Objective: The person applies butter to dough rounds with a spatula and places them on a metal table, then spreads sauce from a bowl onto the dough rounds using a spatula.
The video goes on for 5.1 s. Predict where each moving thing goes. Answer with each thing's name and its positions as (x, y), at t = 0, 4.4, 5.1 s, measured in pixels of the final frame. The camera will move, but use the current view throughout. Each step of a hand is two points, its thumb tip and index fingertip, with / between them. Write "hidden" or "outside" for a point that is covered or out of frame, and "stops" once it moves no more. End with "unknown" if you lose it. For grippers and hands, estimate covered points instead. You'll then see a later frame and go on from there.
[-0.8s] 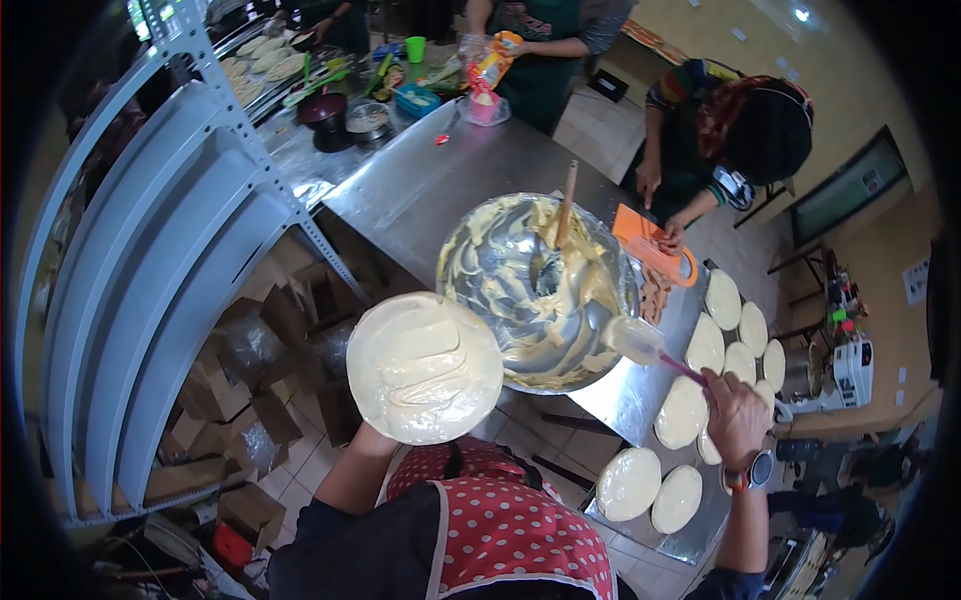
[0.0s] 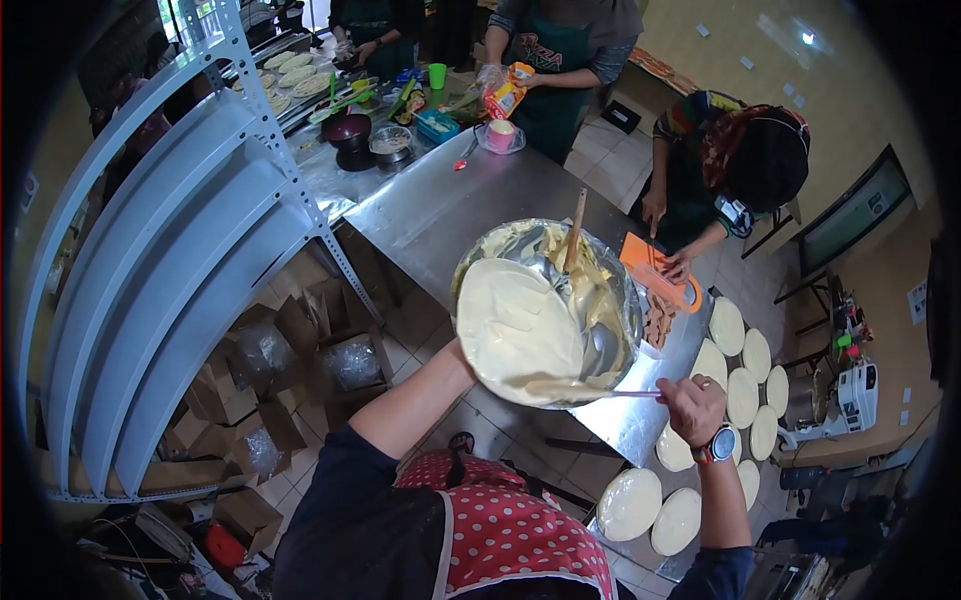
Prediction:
buttered dough round: (518, 330) (575, 346) (600, 363)
pink-handled spatula: (593, 393) (691, 354) (678, 341)
left hand: (513, 278)/(553, 283) (564, 282)/(606, 293) (591, 310)/(630, 320)
right hand: (661, 394)/(663, 384) (698, 392)/(703, 379) (695, 377)/(696, 370)

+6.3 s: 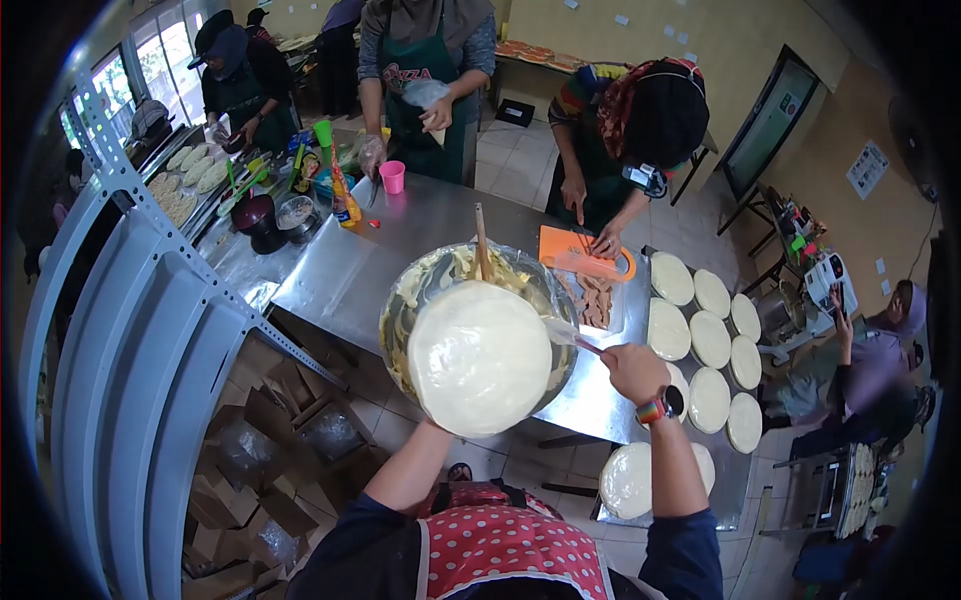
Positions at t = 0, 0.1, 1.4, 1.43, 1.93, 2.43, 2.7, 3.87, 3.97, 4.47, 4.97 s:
buttered dough round: hidden hidden hidden hidden (712, 522) (728, 505) (727, 501) (742, 507) stops
right hand: (607, 356)/(611, 361) (606, 377)/(609, 381) outside/(573, 588) outside/(572, 597) outside outside outside outside outside outside unknown

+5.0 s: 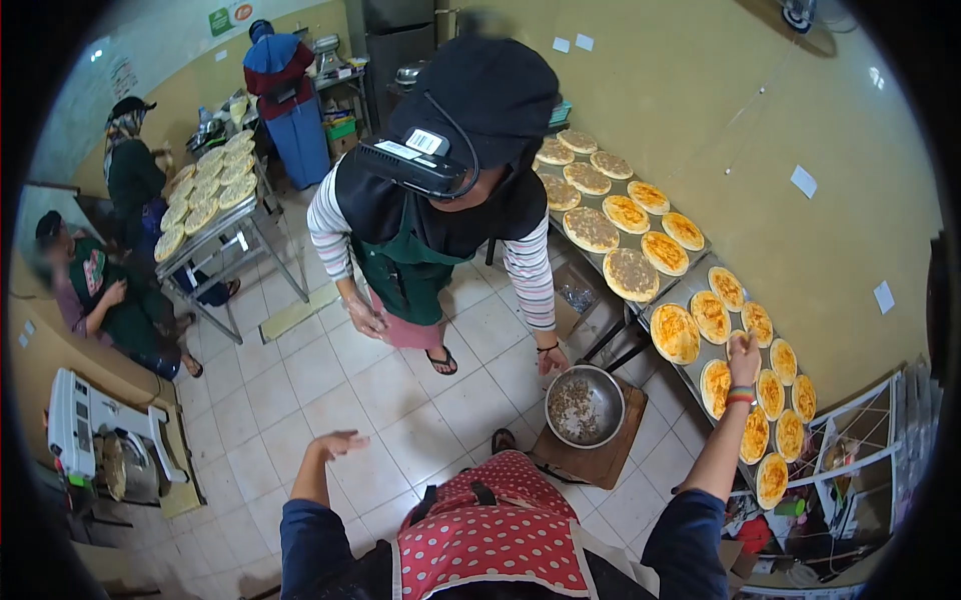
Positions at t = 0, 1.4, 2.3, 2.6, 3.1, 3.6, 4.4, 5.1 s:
left hand: (370, 442)/(354, 433) (407, 424)/(390, 402) (425, 322)/(421, 295) (508, 90)/(502, 62) (651, 122)/(658, 83) (535, 431)/(580, 443) (549, 509)/(542, 492) (704, 545)/(696, 545)
right hand: (733, 338)/(751, 328) (612, 70)/(638, 52) (568, 208)/(579, 194) (535, 327)/(564, 313) (635, 419)/(676, 428) unknown

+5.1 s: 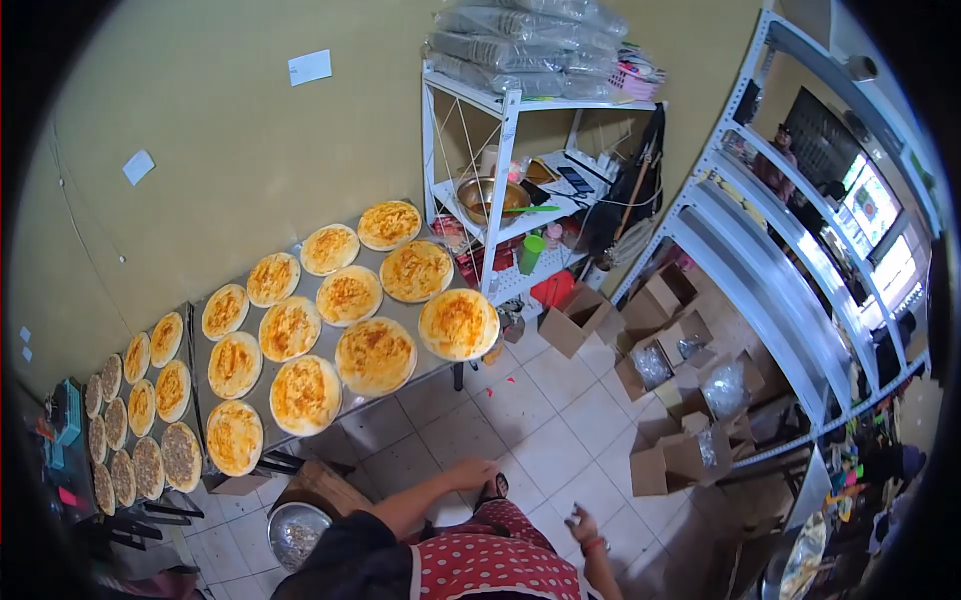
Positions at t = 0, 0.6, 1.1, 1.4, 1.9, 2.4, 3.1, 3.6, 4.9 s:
metal bowl of red sauce: (493, 201) (493, 201) (488, 200) (489, 204) (521, 198) (527, 211) (504, 330) outside outside
green spatula: (532, 210) (532, 210) (514, 206) (516, 199) (528, 195) (536, 207) (500, 308) (482, 555) outside
left hand: (496, 476)/(496, 476) (511, 284)/(511, 286) (502, 213)/(497, 233) (494, 217)/(494, 240) (519, 212)/(519, 231) (532, 229)/(519, 244) (519, 355)/(497, 381) outside outside
right hand: (562, 519)/(575, 502) (550, 219)/(545, 201) (543, 209)/(530, 198) (543, 198)/(530, 193) (553, 186)/(547, 184) (562, 197)/(554, 194) (528, 271)/(516, 275) (488, 524)/(483, 530) outside

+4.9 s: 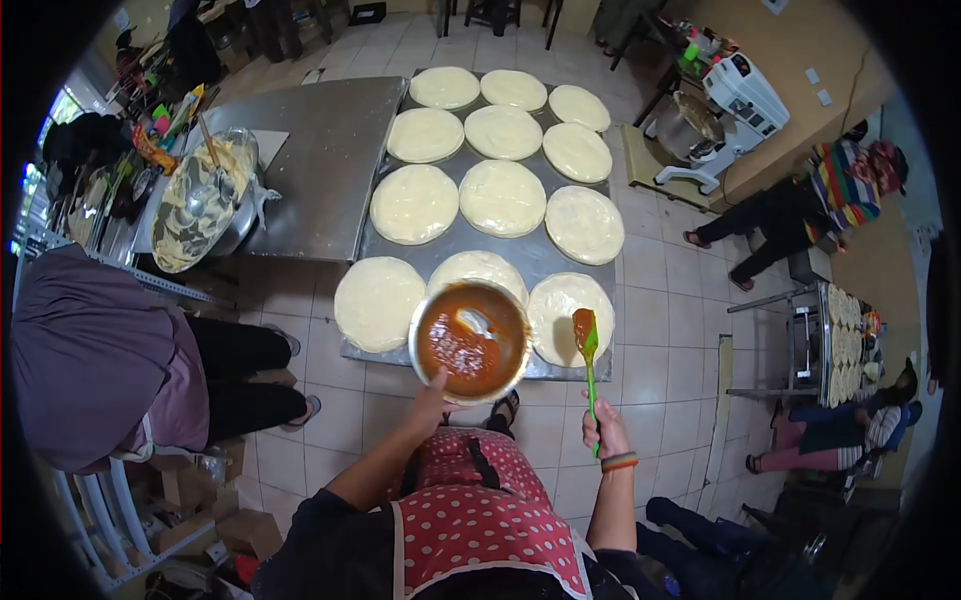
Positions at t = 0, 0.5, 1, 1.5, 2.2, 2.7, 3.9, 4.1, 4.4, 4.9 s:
metal bowl of red sauce: (470, 340) (431, 317) (435, 309) (433, 302) (435, 303) (489, 309) (402, 300) (396, 301) (388, 303) (411, 304)
green spatula: (589, 363) (583, 321) (573, 334) (550, 351) (571, 313) (560, 363) (554, 347) (582, 317) (549, 354) (579, 304)
left hand: (442, 366)/(450, 367) (417, 357)/(427, 350) (415, 345)/(427, 341) (409, 339)/(425, 336) (413, 340)/(427, 337) (462, 336)/(448, 318) (387, 339)/(398, 332) (382, 342)/(393, 334) (375, 344)/(387, 336) (394, 345)/(407, 337)
right hand: (597, 401)/(583, 397) (596, 372)/(594, 354) (586, 381)/(586, 364) (569, 399)/(574, 383) (591, 360)/(594, 342) (583, 420)/(589, 403) (572, 390)/(577, 379) (583, 362)/(587, 351) (575, 396)/(576, 383) (589, 350)/(592, 336)

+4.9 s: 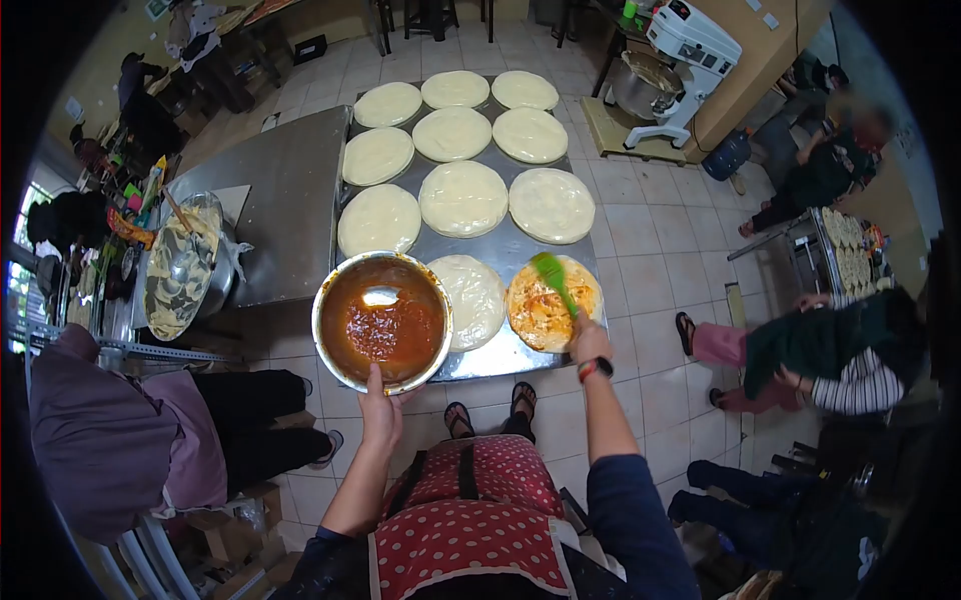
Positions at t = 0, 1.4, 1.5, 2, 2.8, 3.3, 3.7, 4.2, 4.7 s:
metal bowl of red sauce: (381, 322) (434, 339) (449, 329) (540, 283) (467, 329) (470, 326) (518, 272) (535, 254) (480, 293)
green spatula: (559, 285) (453, 353) (473, 365) (606, 325) (577, 201) (548, 207) (577, 256) (617, 239) (573, 241)
left hand: (372, 365)/(386, 355) (415, 374)/(386, 358) (429, 364)/(401, 350) (519, 307)/(499, 296) (477, 370)/(468, 362) (471, 364)/(468, 361) (511, 309)/(480, 306) (527, 288)/(498, 285) (484, 328)/(478, 331)
right hand: (580, 330)/(580, 315) (503, 394)/(502, 382) (517, 397)/(516, 389) (627, 343)/(610, 355) (598, 239)/(593, 227) (586, 231)/(582, 224) (634, 265)/(623, 255) (643, 256)/(633, 271) (614, 264)/(608, 258)

